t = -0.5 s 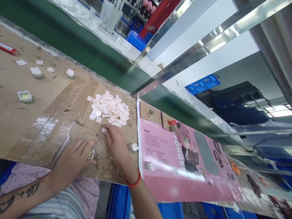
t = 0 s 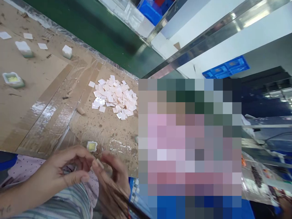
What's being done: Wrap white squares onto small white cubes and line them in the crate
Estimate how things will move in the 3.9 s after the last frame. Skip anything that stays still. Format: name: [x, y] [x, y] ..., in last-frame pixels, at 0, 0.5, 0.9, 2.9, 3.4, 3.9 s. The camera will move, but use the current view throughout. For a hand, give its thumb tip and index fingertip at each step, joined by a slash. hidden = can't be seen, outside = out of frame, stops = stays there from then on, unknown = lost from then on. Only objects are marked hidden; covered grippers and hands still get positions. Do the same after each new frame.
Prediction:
thin white square: [102, 142] [92, 183] [86, 176] hidden [91, 148] [92, 145]
left hand: [87, 172]/[90, 161] [88, 184]/[93, 176] [83, 171]/[88, 171] [91, 150]/[94, 141] [83, 148]/[91, 142] [83, 152]/[90, 152]

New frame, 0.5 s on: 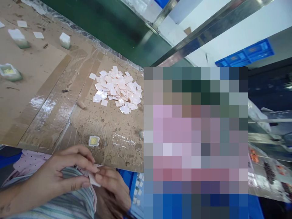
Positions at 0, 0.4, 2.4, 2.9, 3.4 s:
thin white square: [94, 178] [87, 172] hidden [93, 146] [94, 143]
left hand: [90, 179]/[94, 170] [85, 166]/[89, 166] [93, 144]/[96, 135] [84, 143]/[92, 136] [84, 147]/[92, 146]

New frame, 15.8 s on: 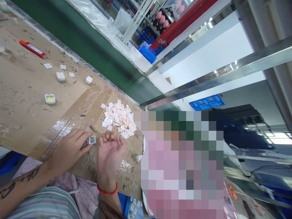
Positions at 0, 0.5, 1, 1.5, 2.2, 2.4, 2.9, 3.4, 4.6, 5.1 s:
left hand: [91, 141]/[93, 137] [90, 140]/[93, 137] [89, 140]/[92, 138] [89, 141]/[93, 137] [87, 140]/[92, 138] [87, 141]/[91, 137] [70, 146]/[77, 143] [49, 151]/[65, 153] [95, 138]/[101, 140] [87, 137]/[95, 139]
right hand: [119, 134]/[113, 140] [106, 131]/[100, 136] [109, 132]/[98, 137] [105, 133]/[102, 128] [95, 135]/[100, 122] [96, 135]/[99, 123] [112, 134]/[110, 120] [110, 129]/[107, 126] unknown

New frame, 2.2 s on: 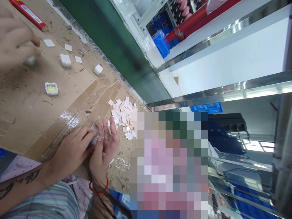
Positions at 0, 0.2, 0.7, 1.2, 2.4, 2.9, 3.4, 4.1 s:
small white open cube: [94, 140] [95, 139] [95, 140] [95, 140] hidden [97, 143] [112, 112] [125, 78]
small white cube with yellow center: [52, 89] [52, 89] [52, 89] [52, 89] [52, 89] [52, 89] [47, 89] [89, 153]
left hand: [91, 140]/[97, 138] [91, 141]/[96, 138] [73, 150]/[79, 143] [48, 152]/[66, 155] [104, 144]/[110, 146] [92, 138]/[100, 141] [54, 95]/[47, 75] [87, 151]/[91, 148]
right hand: [102, 137]/[111, 126] [103, 138]/[110, 127] [126, 143]/[124, 125] [121, 134]/[118, 129] unknown

